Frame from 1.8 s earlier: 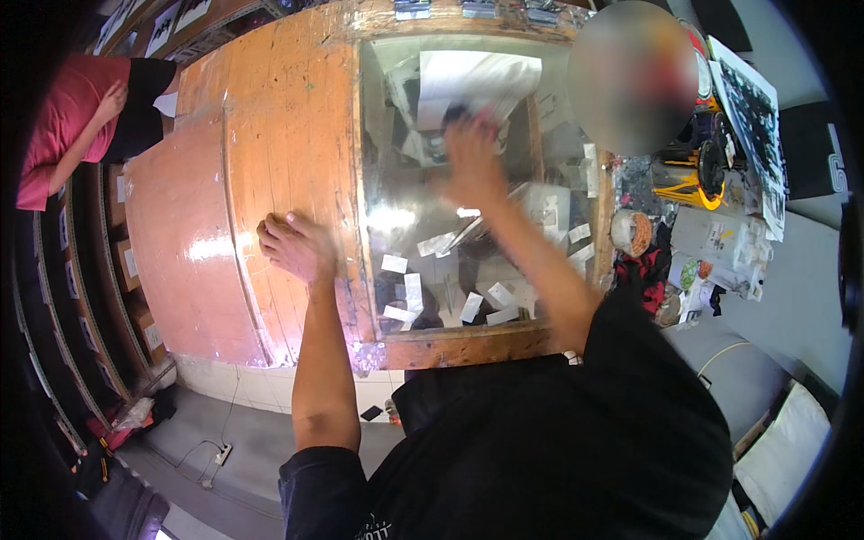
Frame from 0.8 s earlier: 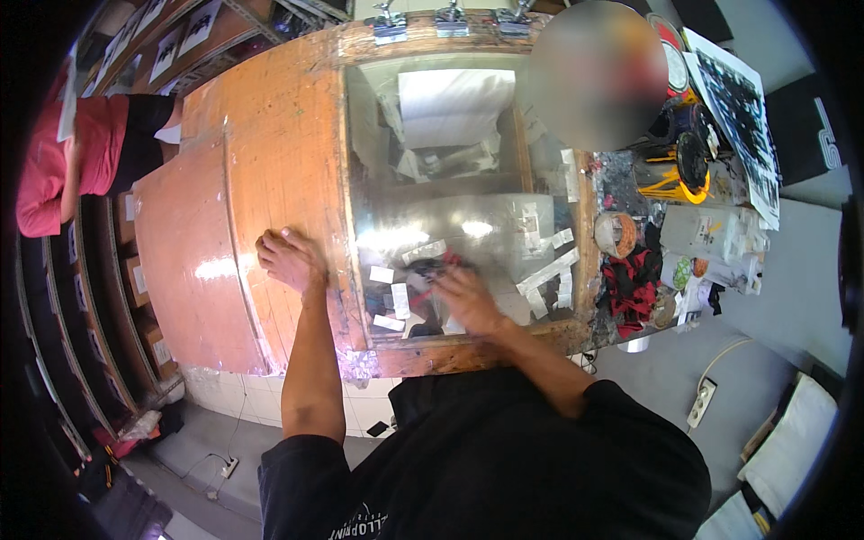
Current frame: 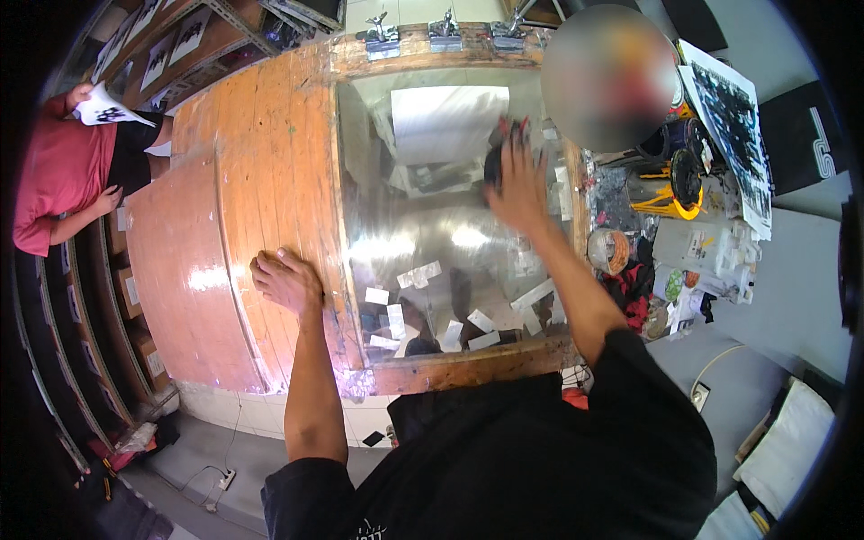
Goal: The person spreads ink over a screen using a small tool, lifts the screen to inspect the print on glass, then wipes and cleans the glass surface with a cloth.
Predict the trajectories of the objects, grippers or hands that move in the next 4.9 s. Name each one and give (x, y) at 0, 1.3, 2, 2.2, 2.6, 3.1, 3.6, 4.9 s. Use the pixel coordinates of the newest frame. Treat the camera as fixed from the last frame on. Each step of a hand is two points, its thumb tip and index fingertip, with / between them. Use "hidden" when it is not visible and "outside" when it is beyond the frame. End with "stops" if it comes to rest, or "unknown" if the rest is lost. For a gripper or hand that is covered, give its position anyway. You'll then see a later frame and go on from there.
black and red rag: (501, 151) (540, 75) (464, 253) (484, 189) (502, 247) (263, 372) hidden hidden
left hand: (282, 248)/(262, 252) (285, 250)/(265, 254) (287, 247)/(264, 251) (296, 242)/(271, 240) (238, 393)/(237, 375) (389, 491)/(398, 485) (328, 453)/(330, 461) (285, 269)/(268, 279)
right hand: (483, 182)/(509, 138) (495, 93)/(542, 77) (451, 307)/(462, 243) (464, 220)/(490, 182) (499, 260)/(504, 244) (259, 364)/(258, 368) (346, 374)/(341, 363) (791, 338)/(784, 325)

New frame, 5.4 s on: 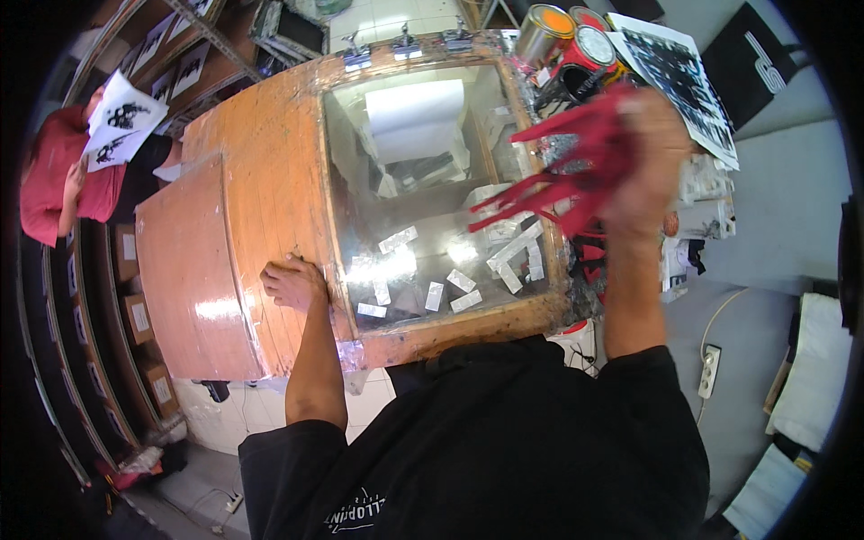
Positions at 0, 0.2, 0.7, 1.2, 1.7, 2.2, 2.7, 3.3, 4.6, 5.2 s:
bunch of red cloth strips: (583, 159) (461, 205) (454, 184) (462, 100) (384, 85) (358, 141) (443, 146) (463, 137) (469, 240) (487, 227)
left hand: (289, 255)/(270, 265) (293, 252)/(272, 262) (292, 258)/(272, 269) (291, 259)/(271, 270) (293, 260)/(273, 269) (292, 261)/(274, 272) (290, 258)/(272, 267) (286, 260)/(269, 265) (276, 259)/(259, 271) (271, 265)/(255, 275)
right hand: (624, 98)/(607, 97) (474, 193)/(483, 181) (441, 214)/(453, 168) (437, 122)/(466, 84) (372, 110)/(379, 72) (358, 165)/(351, 129) (440, 179)/(441, 135) (439, 171)/(462, 126) (441, 272)/(468, 224) (459, 254)/(495, 215)

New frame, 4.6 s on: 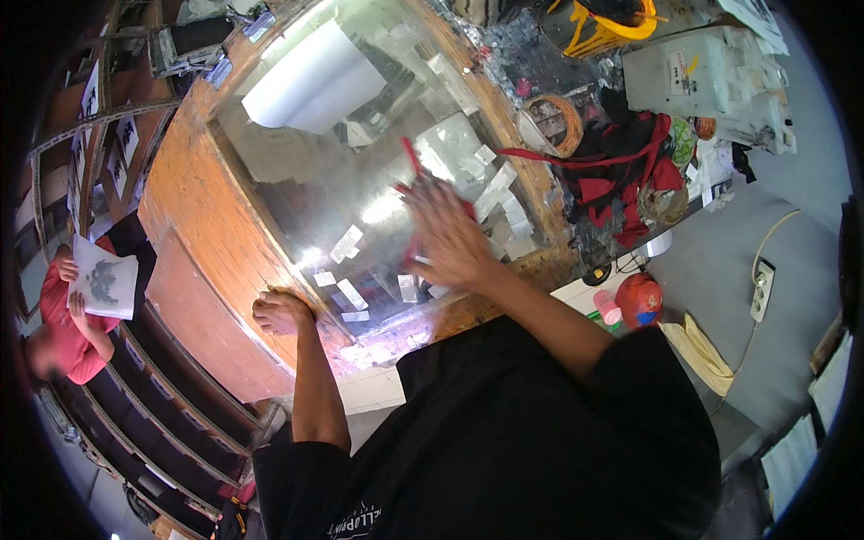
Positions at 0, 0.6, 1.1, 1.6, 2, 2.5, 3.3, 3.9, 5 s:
bunch of red cloth strips: (429, 202) (447, 178) (350, 230) (374, 274) stops
translucent plastic bottle: (695, 67) (695, 67) (695, 67) (695, 67) (695, 67) (695, 67) (695, 67) (722, 74) (536, 260)
right hand: (402, 263)/(415, 193) (416, 233)/(445, 167) (340, 288)/(327, 240) (453, 229)/(447, 199) (443, 238)/(441, 213) (601, 178)/(605, 165) (409, 273)/(395, 266) (694, 83)/(746, 101) (570, 275)/(569, 216)

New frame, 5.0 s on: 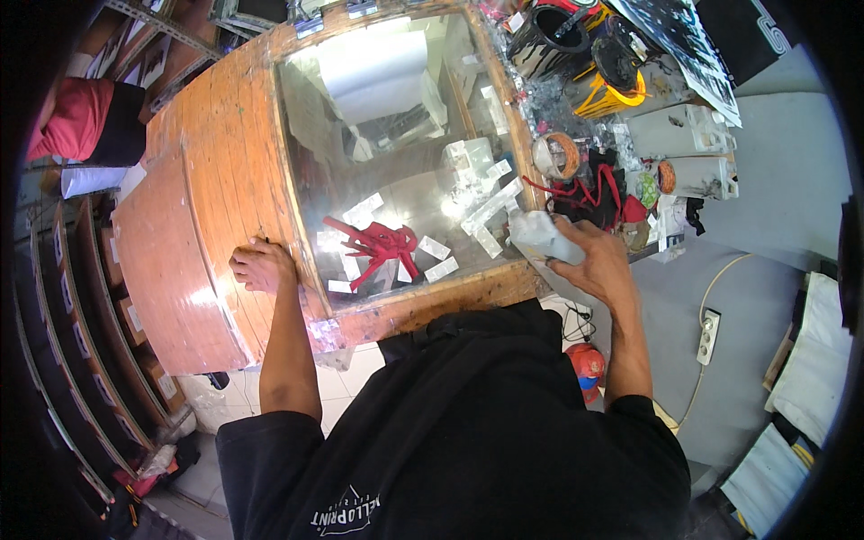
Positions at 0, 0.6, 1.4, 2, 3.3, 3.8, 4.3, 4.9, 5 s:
translucent plastic bottle: (543, 236) (669, 128) stops
black fabric scrap: hidden hidden (656, 143) (818, 168) hidden hidden hidden hidden hidden
right hand: (558, 269)/(562, 222) (654, 143)/(686, 150) (673, 152)/(677, 148) unknown

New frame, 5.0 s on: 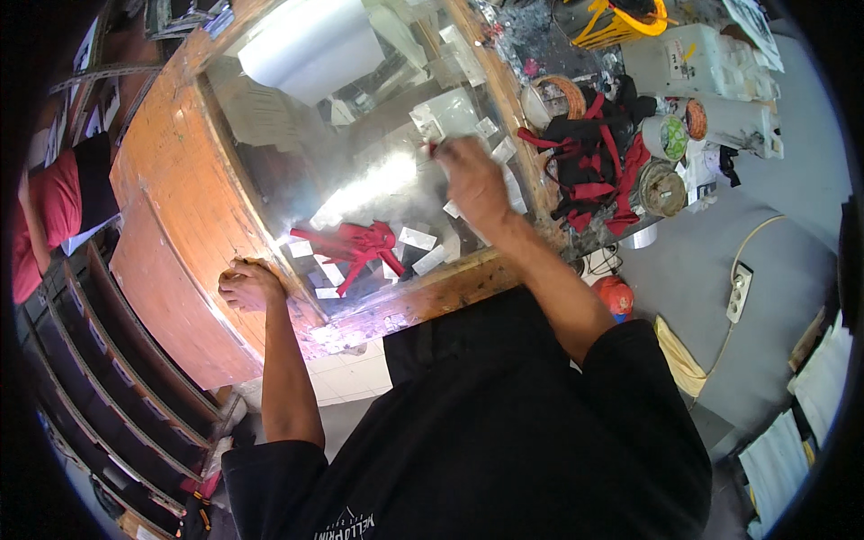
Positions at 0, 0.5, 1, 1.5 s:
small red cloth piece: (436, 150) (431, 202) (432, 172) (432, 126)
right hand: (453, 176)/(437, 150) (444, 216)/(429, 199) (451, 190)/(439, 169) (445, 167)/(431, 150)

